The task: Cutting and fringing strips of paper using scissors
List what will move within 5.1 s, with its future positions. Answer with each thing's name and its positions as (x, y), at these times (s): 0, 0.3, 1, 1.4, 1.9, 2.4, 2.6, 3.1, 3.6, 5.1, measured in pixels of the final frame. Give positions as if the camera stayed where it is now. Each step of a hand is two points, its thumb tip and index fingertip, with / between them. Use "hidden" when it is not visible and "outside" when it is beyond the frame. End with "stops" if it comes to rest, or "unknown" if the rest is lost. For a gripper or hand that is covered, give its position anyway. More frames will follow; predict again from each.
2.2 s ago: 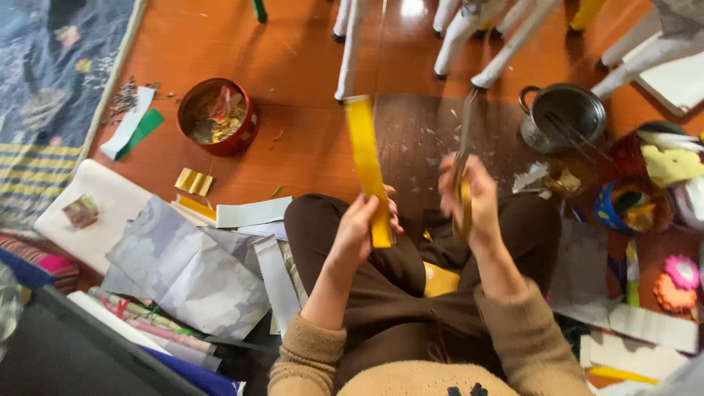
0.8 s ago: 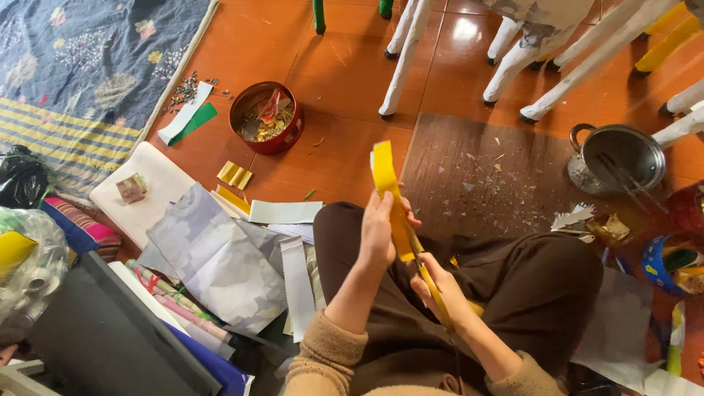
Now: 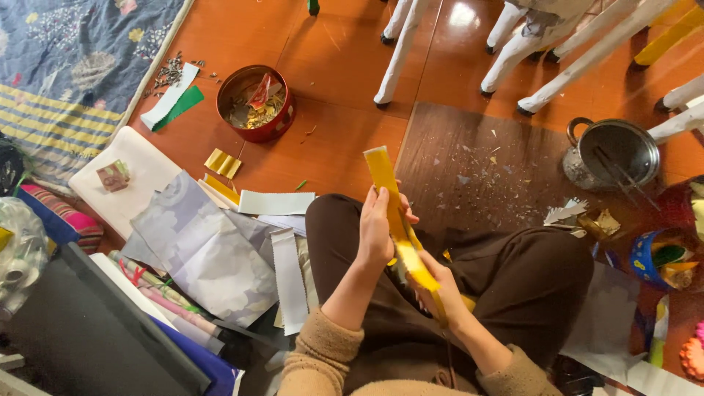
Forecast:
gold-handled scissors: (427, 275) (417, 273) (424, 269) (425, 266) (433, 250) (420, 258) (410, 263) (412, 264) (415, 259) (425, 258)
bunch of yellow paper strips: (396, 215) (405, 236) (408, 246) (409, 251) (411, 221) (385, 203) (383, 187) (384, 194) (393, 190) (417, 237)
left hand: (383, 189)/(394, 184) (386, 187)/(396, 183) (396, 199)/(391, 204) (408, 209)/(403, 214) (412, 229)/(414, 228) (381, 177)/(392, 182) (381, 173)/(394, 177) (374, 168)/(392, 174) (386, 176)/(403, 185) (408, 197)/(406, 200)
right hand: (407, 274)/(404, 265) (406, 275)/(403, 255) (410, 271)/(407, 262) (414, 268)/(411, 263) (420, 254)/(418, 246) (423, 271)/(403, 258) (406, 279)/(398, 254) (401, 272)/(402, 266) (401, 267)/(404, 247) (410, 261)/(415, 253)

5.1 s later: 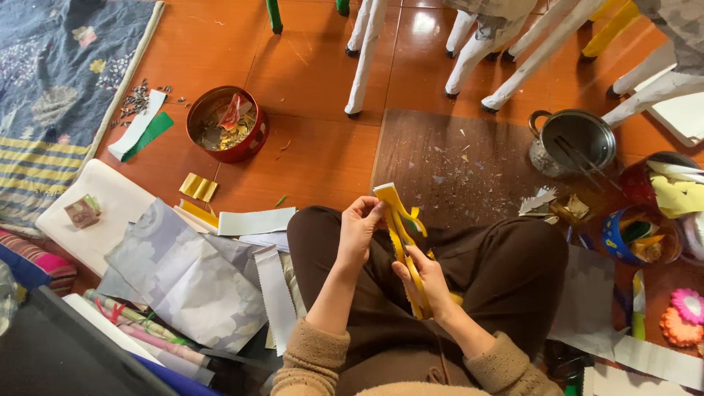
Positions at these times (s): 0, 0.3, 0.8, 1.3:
gold-handled scissors: (408, 260) (409, 258) (454, 245) (453, 161)
bunch of yellow paper strips: (398, 240) (401, 249) (361, 214) (400, 217)
left hand: (385, 201)/(383, 205) (394, 210)/(391, 213) (359, 213)/(356, 209) (385, 239)/(393, 222)
right hand: (394, 264)/(398, 256) (396, 260)/(399, 250) (441, 248)/(444, 235) (430, 175)/(442, 156)

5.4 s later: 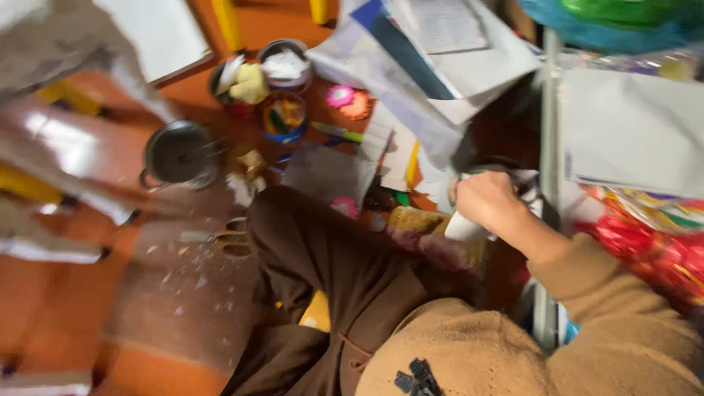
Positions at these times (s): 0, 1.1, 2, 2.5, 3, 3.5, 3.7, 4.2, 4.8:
gold-handled scissors: (223, 236) (223, 236) (215, 237) (219, 350) (213, 358) (223, 352) (217, 351) (211, 336) (211, 321)
folded white paper sheet: (464, 225) (178, 339) (142, 395) outside outside (146, 393) (155, 379) (175, 348) (178, 335)
left hand: (138, 60)/(161, 98) (173, 351)/(141, 372) outside outside outside (142, 390)/outside (151, 379)/outside (172, 345)/(139, 376) (179, 330)/(148, 352)
right hand: (457, 188)/(462, 196) (207, 315)/(208, 324) (239, 247)/(220, 221) (238, 344)/(236, 347) (230, 358)/(226, 354) (238, 354)/(240, 349) (231, 350)/(233, 349) (215, 342)/(236, 341) (204, 325)/(235, 330)

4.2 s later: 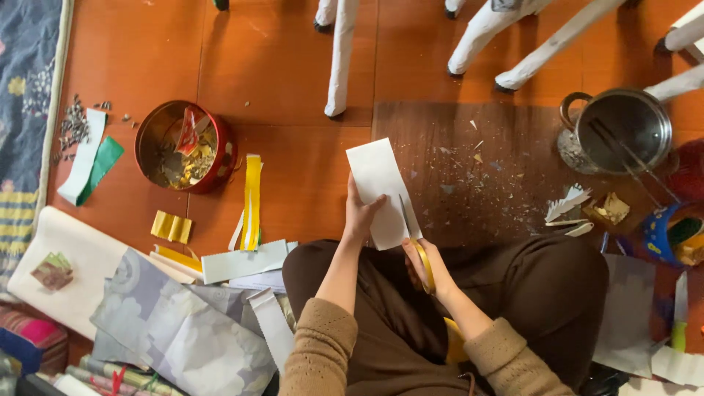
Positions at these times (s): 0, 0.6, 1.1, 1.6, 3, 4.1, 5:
gold-handled scissors: (415, 242) (426, 227) (416, 222) (417, 209) (422, 227) (409, 226) (413, 216)
folded white paper sheet: (383, 192) (392, 189) (393, 190) (396, 191) (364, 164) (383, 165) (397, 186)
left hand: (387, 192)/(351, 165) (400, 191)/(369, 162) (401, 194)/(371, 165) (404, 197)/(376, 163) (358, 174)/(357, 182) (377, 179)/(373, 186) (390, 207)/(384, 212)
right hand: (402, 239)/(403, 255) (416, 222)/(404, 241) (405, 215)/(400, 226) (408, 198)/(401, 207) (408, 227)/(403, 233) (396, 229)/(396, 241) (405, 209)/(397, 218)

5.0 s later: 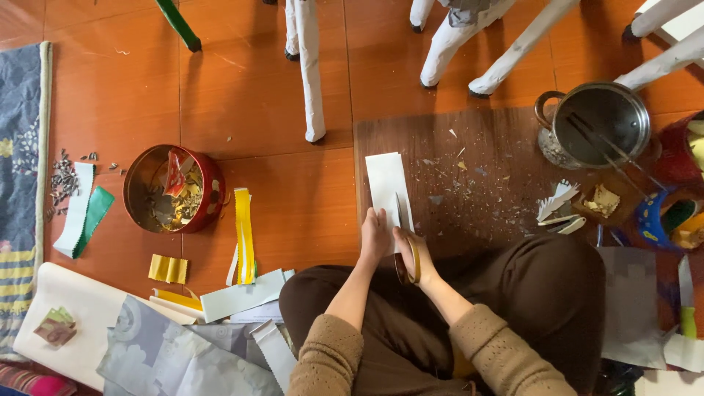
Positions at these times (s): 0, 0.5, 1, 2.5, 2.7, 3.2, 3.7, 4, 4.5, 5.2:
gold-handled scissors: (404, 235) (402, 222) (401, 209) (397, 260) (396, 260) (395, 261) (395, 256) (397, 254) (399, 257) (395, 237)
folded white paper sheet: (388, 200) (389, 199) (390, 204) (348, 190) (349, 189) (353, 189) (367, 195) (375, 196) (368, 198) (378, 205)
left hand: (384, 222)/(379, 228) (385, 216)/(381, 227) (385, 213)/(382, 226) (352, 198)/(356, 214) (353, 199)/(357, 214) (355, 198)/(359, 213) (369, 202)/(372, 218) (375, 206)/(377, 222) (364, 204)/(367, 219) (377, 212)/(378, 228)
right hand: (396, 227)/(391, 235) (393, 212)/(389, 225) (392, 191)/(385, 207) (385, 264)/(392, 264) (384, 263)/(391, 263) (384, 265)/(394, 275) (386, 254)/(390, 269) (387, 249)/(391, 267) (388, 262)/(390, 264) (378, 228)/(380, 232)

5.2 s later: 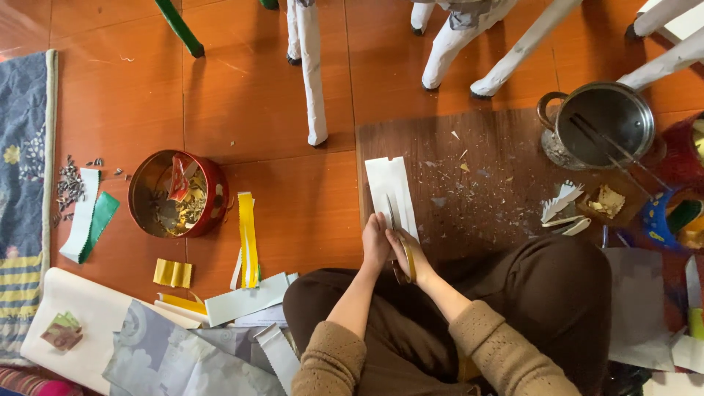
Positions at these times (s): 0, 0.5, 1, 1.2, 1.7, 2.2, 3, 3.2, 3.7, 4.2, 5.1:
gold-handled scissors: (398, 236) (395, 237) (394, 227) (392, 223) (393, 212) (394, 213) (415, 255) (422, 267) (452, 258) (453, 251) outside
folded white paper sheet: (381, 205) (377, 214) (381, 219) (379, 217) (383, 221) (383, 222) (243, 264) (217, 333) (211, 376) stops
narrow white paper strip: hidden hidden hidden hidden hidden (398, 218) (398, 218) (398, 218) (398, 218) (394, 223) (410, 324)
left hand: (380, 212)/(381, 228) (371, 204)/(376, 221) (376, 205)/(380, 224) (375, 206)/(381, 225) (379, 205)/(387, 222) (378, 203)/(385, 219) (262, 279)/(246, 267) (236, 341)/(221, 334) (348, 241)/(338, 217) (395, 180)/(383, 182) (423, 313)/(410, 300)
right hand: (382, 227)/(383, 231) (380, 225)/(382, 223) (378, 221)/(379, 221) (376, 217)/(378, 219) (379, 202)/(382, 210) (377, 205)/(381, 215) (407, 265)/(406, 249) (414, 278)/(412, 262) (441, 269)/(444, 248) (443, 259)/(446, 242) outside/(442, 388)

